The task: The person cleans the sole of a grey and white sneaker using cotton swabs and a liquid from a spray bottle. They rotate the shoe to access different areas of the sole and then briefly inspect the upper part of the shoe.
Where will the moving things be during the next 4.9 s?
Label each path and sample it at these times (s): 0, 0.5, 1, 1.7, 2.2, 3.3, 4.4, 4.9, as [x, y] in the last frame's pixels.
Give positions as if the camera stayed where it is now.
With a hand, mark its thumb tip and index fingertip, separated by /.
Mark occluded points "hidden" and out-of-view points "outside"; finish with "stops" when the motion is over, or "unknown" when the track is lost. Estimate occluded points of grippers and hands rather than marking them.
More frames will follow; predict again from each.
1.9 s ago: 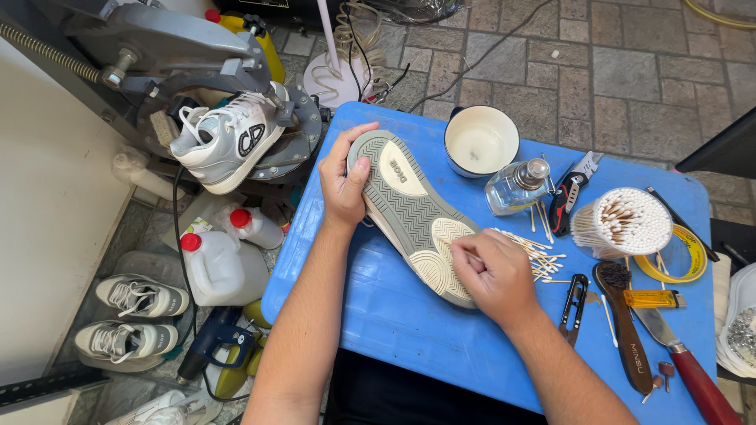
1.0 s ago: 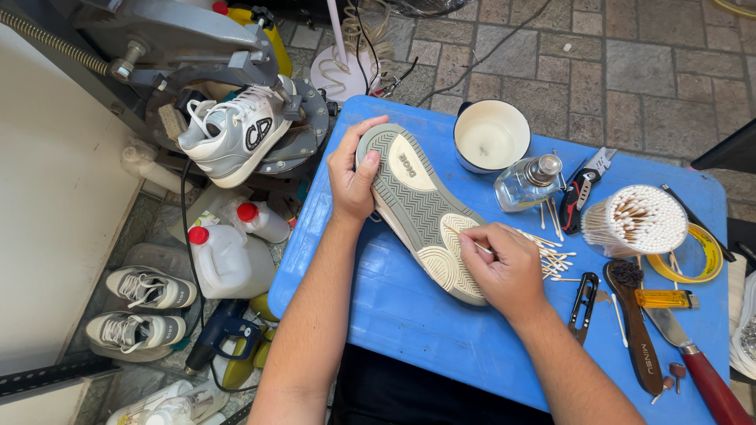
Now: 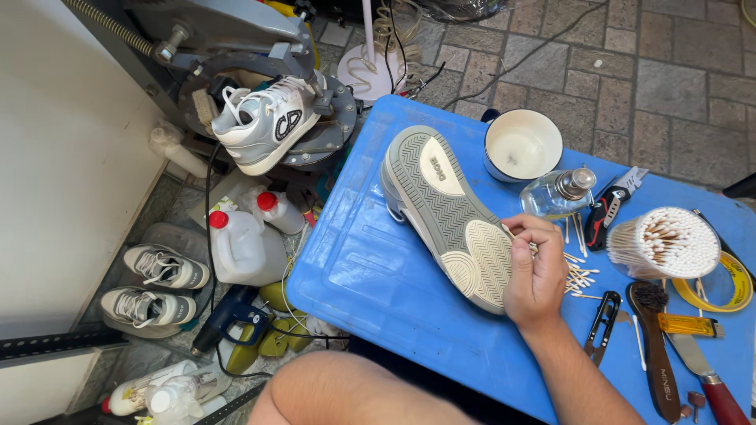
wooden cotton swab: [520, 238] [525, 244] [540, 241] [612, 193] [575, 228] [484, 270] stops
left hand: [487, 366]/[505, 301] [471, 371]/[493, 299] [410, 150]/[415, 116] [390, 160]/[401, 126] [388, 160]/[398, 121] [382, 164]/[395, 126] stops
right hand: [519, 238]/[517, 238] [516, 241]/[521, 241] [527, 230]/[536, 231] [605, 190]/[613, 191] [562, 221]/[566, 221] [480, 270]/[480, 262] [482, 262]/[483, 254] [478, 261]/[478, 252]

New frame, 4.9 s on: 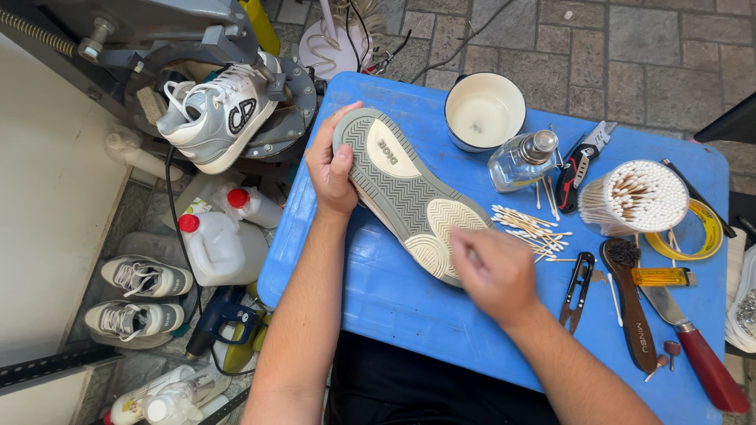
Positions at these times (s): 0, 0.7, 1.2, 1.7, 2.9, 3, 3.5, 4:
wooden cotton swab: [465, 244] [472, 240] [464, 237] [572, 151] [470, 233] [464, 244] [488, 238] [484, 228]
right hand: [455, 240]/[454, 230] [464, 235]/[466, 228] [461, 238]/[462, 232] [579, 160]/[580, 157] [472, 238]/[470, 229] [463, 247]/[460, 237] [477, 233]/[479, 230] [478, 231]/[478, 224]

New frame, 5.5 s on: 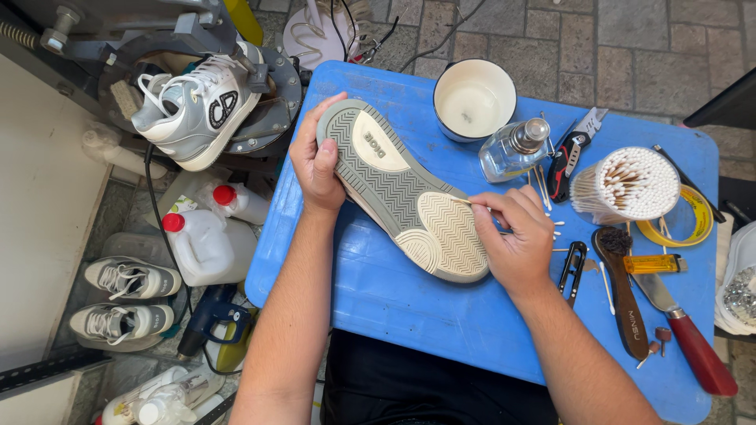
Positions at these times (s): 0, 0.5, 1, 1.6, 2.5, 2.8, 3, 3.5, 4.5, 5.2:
wooden cotton swab: [472, 203] [473, 202] [470, 203] [473, 206] [483, 206] [558, 194] [550, 187] hidden hidden hidden
wooden cotton swab: hidden hidden hidden hidden hidden hidden hidden [541, 247] [574, 142] [571, 136]
right hand: [476, 208]/[477, 202] [474, 206]/[475, 199] [472, 208]/[473, 201] [476, 209]/[476, 203] [487, 210]/[487, 203] [555, 195]/[560, 187] [544, 200]/[561, 170] [547, 258]/[540, 247] [569, 144]/[576, 140] [565, 140]/[574, 135]

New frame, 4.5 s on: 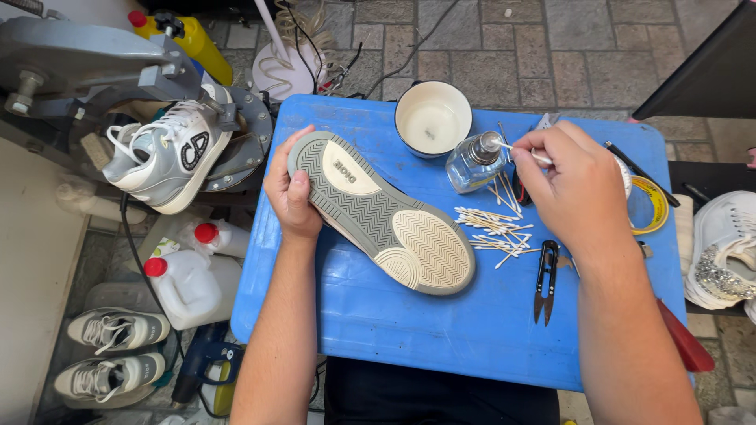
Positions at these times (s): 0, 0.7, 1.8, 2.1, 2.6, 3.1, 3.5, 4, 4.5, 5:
wooden cotton swab: [521, 151] [519, 145] [441, 239] [437, 247] [443, 230] [445, 228] [458, 231] [431, 252] [437, 239] [433, 240]
right hand: [517, 153]/[523, 148] [513, 149]/[521, 144] [441, 244]/[438, 231] [436, 249]/[433, 236] [443, 236]/[442, 224] [444, 238]/[441, 227] [456, 233]/[452, 222] [436, 258]/[429, 243] [441, 248]/[433, 235] [436, 246]/[433, 234]

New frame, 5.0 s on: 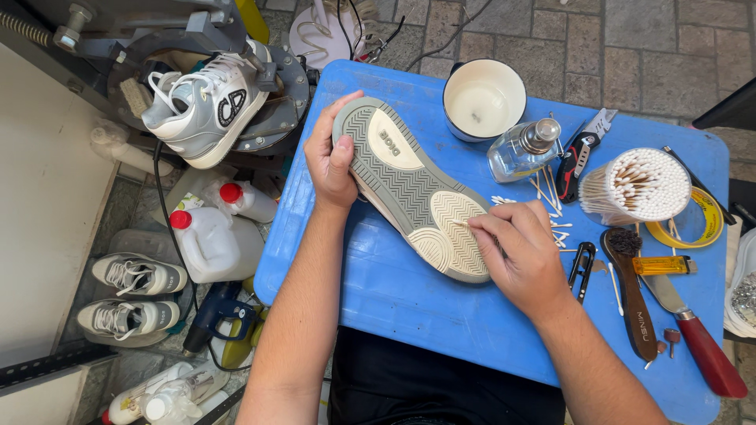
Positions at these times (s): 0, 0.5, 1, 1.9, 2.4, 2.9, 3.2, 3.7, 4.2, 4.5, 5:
wooden cotton swab: [472, 226] [473, 227] [460, 230] [478, 243] [591, 155] [578, 142] [585, 144] [477, 226] [483, 212] [482, 210] [486, 224]
left hand: [346, 138]/[354, 98] [347, 139]/[355, 98] [342, 140]/[353, 98] [346, 142]/[354, 101] [343, 143]/[352, 102] [342, 143]/[351, 102] [333, 135]/[342, 98] [328, 132]/[337, 93] stops
right hand: [474, 232]/[474, 219] [473, 235]/[475, 223] [457, 236]/[461, 228] [468, 245]/[466, 234] [583, 151]/[595, 152] [570, 139]/[580, 143] [577, 141]/[595, 147] [484, 235]/[491, 231] [484, 220]/[483, 209] [481, 219]/[481, 208] [478, 224]/[477, 215]

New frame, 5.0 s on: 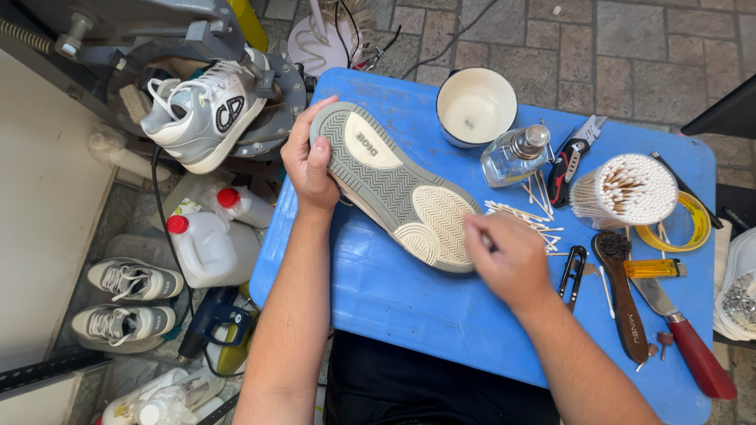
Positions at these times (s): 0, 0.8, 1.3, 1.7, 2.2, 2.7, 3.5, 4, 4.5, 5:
wooden cotton swab: [477, 228] [455, 232] [561, 147] [516, 221] [478, 226] [466, 247] [485, 228] [468, 235] [481, 231] [458, 258]
right hand: [470, 227]/[468, 219] [459, 236]/[457, 230] [563, 155]/[566, 152] [511, 219]/[514, 214] [479, 239]/[475, 227] [468, 253]/[463, 241] [480, 236]/[477, 225] [473, 243]/[470, 234] [476, 236]/[475, 228] [464, 263]/[461, 257]

